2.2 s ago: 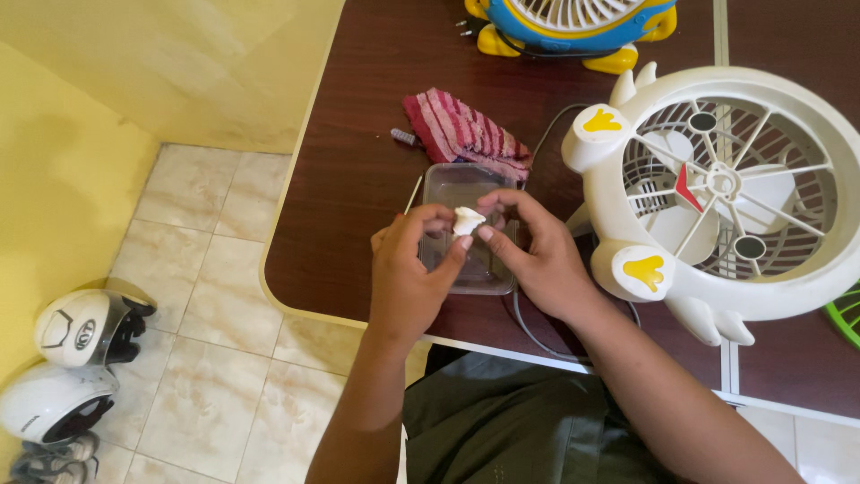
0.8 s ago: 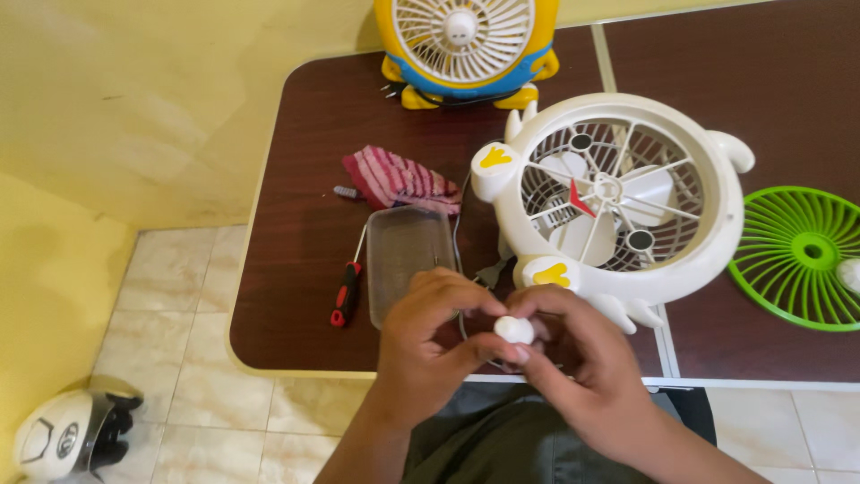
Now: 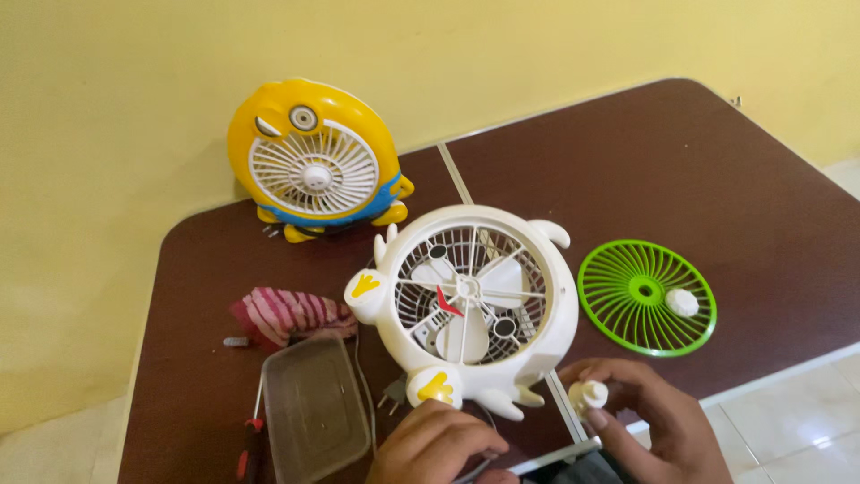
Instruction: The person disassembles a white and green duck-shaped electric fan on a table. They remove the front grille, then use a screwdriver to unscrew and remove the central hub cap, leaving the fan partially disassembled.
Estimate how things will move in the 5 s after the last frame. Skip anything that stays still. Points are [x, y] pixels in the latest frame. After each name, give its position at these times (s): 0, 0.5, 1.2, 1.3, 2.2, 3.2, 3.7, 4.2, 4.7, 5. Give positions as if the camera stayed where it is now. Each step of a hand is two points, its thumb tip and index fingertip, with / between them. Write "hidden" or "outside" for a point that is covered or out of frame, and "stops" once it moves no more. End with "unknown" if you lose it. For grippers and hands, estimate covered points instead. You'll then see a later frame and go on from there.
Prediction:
small white plastic knob with stem: [587, 397] [622, 374] [637, 311] [634, 299] [627, 297] stops
white round ribbed cap: [681, 302] [681, 302] [681, 302] [681, 302] [652, 290] [649, 293] [640, 301] stops
white duck-shaped fan: [470, 298] [470, 298] [470, 298] [470, 298] [470, 298] [470, 298] [470, 298] [459, 280] stops
clear plastic container: [317, 407] [317, 407] [317, 407] [317, 407] [317, 407] [317, 407] [317, 407] [317, 407] [317, 407] [313, 373]
left hand: [516, 473]/[493, 446] outside/[636, 471] [628, 362]/[622, 318] [630, 352]/[621, 307] [623, 340]/[613, 291] [609, 390]/[607, 343] [539, 433]/[537, 398] [419, 401]/[424, 396] [365, 368]/[350, 348] [366, 430]/[343, 392]
right hand: [588, 413]/[583, 379] [625, 386]/[628, 359] [639, 318]/[647, 299] [636, 309]/[645, 290] [626, 301]/[640, 273] [647, 307]/[647, 294] [585, 335]/[587, 297] [552, 339]/[558, 285] [548, 290]/[553, 253] [577, 298]/[589, 259]

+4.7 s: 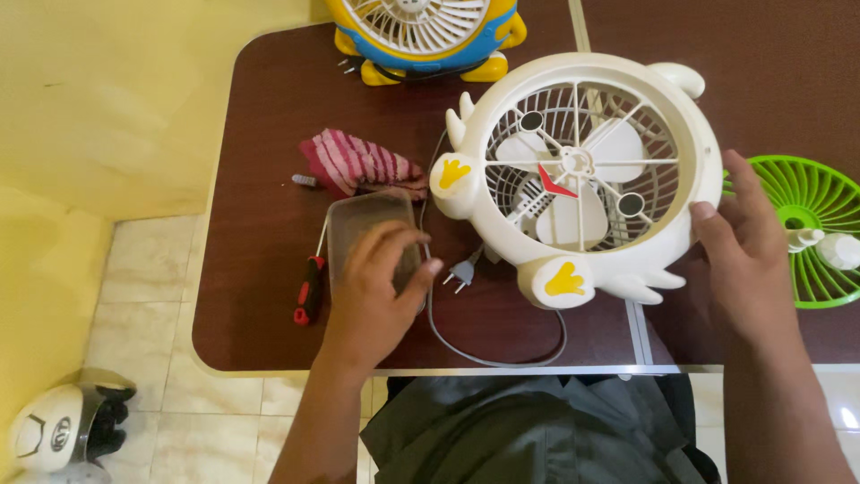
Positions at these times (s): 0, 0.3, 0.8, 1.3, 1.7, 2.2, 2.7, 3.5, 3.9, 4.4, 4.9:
white duck-shaped fan: [580, 172] [585, 173] [585, 173] [585, 173] [585, 173] [577, 171] [583, 147] [728, 99] [726, 116] [739, 116] [711, 129]
clear plastic container: [372, 242] [375, 255] [354, 247] [343, 247] stops
gray power cord with plug: [441, 333] [441, 333] [440, 344] [466, 313] [485, 317] [485, 317] [485, 317] [492, 246] [494, 227] [475, 92] [494, 81]
left hand: [437, 263]/[422, 236] [429, 328]/[408, 284] [393, 310]/[388, 299] [409, 309]/[394, 283] [437, 233]/[425, 202] [460, 123]/[442, 93] [480, 111]/[472, 105] [504, 312]/[501, 255] [483, 251]/[488, 246] [576, 178]/[585, 168] [520, 154]/[538, 122]
right hand: [700, 208]/[720, 157] [749, 228]/[790, 175] [522, 402]/[512, 366] [567, 342]/[560, 324] [600, 321]/[607, 298] [744, 252]/[714, 225] [684, 188]/[684, 147] [832, 145]/outside [835, 163]/outside [856, 166]/outside [819, 179]/outside

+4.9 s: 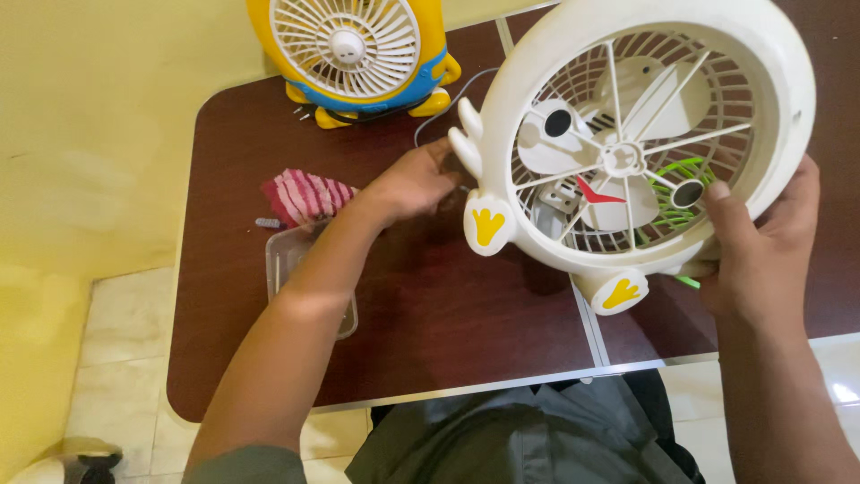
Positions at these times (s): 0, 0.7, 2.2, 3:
white duck-shaped fan: [632, 148] [532, 210] [506, 279] [509, 250]
gray power cord with plug: [433, 121] [508, 119] stops
left hand: [467, 183]/[482, 153] [417, 260]/[389, 199] [383, 310]/[381, 261] [425, 285]/[408, 238]
right hand: [714, 188]/[762, 144] [616, 245]/[660, 178] [598, 320]/[615, 297] [604, 283]/[598, 264]

